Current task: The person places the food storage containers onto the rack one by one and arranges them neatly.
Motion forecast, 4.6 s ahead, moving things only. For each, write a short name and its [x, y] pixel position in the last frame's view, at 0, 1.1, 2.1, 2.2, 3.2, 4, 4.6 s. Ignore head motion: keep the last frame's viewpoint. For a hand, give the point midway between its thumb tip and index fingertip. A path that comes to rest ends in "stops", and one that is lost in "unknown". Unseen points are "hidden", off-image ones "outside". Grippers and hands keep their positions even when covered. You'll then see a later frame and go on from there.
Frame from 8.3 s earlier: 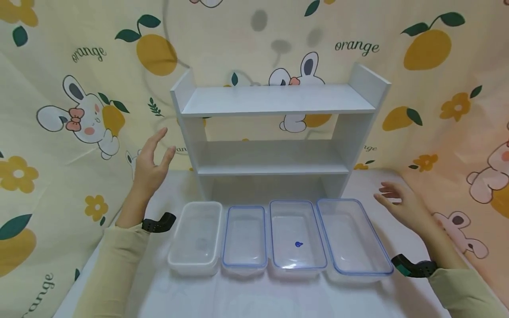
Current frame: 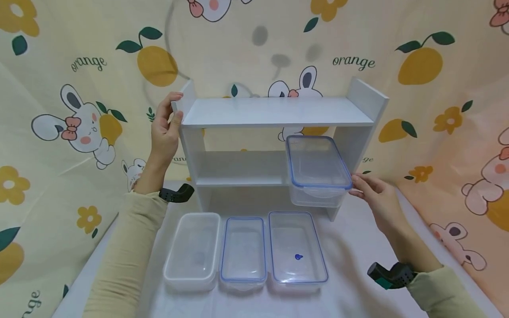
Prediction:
large clear container with blue rim: [318, 168] [318, 166] [316, 158] stops
right hand: [354, 178] [345, 184] [342, 173] [343, 172] [335, 213] [327, 242] [320, 250]

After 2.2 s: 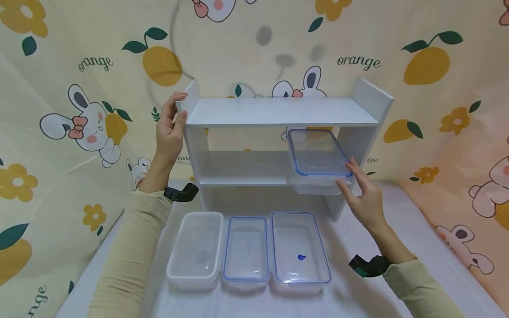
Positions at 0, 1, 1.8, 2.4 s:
right hand: [347, 173] [339, 213] [331, 243] [323, 251]

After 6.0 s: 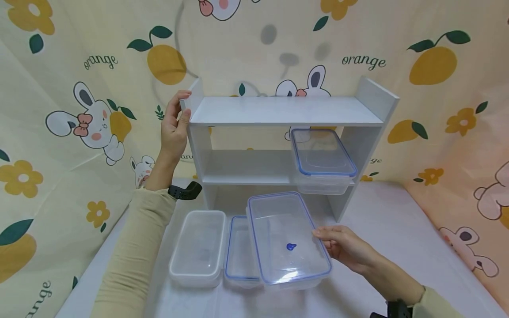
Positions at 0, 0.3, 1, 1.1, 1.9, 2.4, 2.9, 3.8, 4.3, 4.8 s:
clear container with blue valve: hidden hidden [264, 225] [261, 222] [247, 196] [244, 186] [239, 179] [237, 168] stops

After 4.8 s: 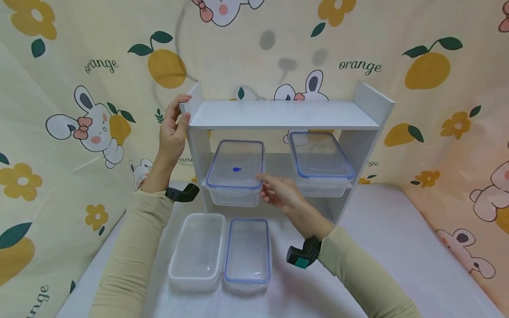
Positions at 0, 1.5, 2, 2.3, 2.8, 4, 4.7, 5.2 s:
clear container with blue valve: [236, 170] [241, 161] stops
right hand: [263, 178] [269, 168] [270, 166] [272, 168] [272, 182] [275, 242] [269, 256] [269, 256]

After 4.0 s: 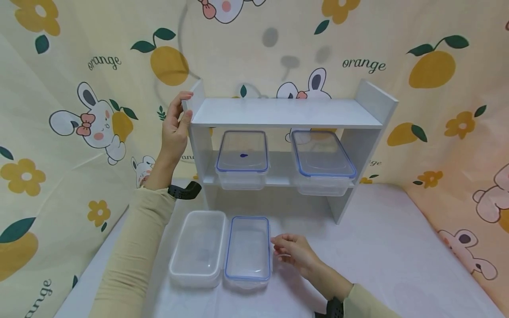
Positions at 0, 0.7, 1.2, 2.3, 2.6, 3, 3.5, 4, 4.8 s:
small clear container with blue rim: [248, 251] [249, 252] [248, 251] [253, 251] [256, 252] [258, 253] [260, 253] [262, 252] [267, 246]
right hand: [276, 241] [270, 255] [269, 255] [275, 253] [277, 254] [281, 255] [286, 253] [289, 250] [296, 243]

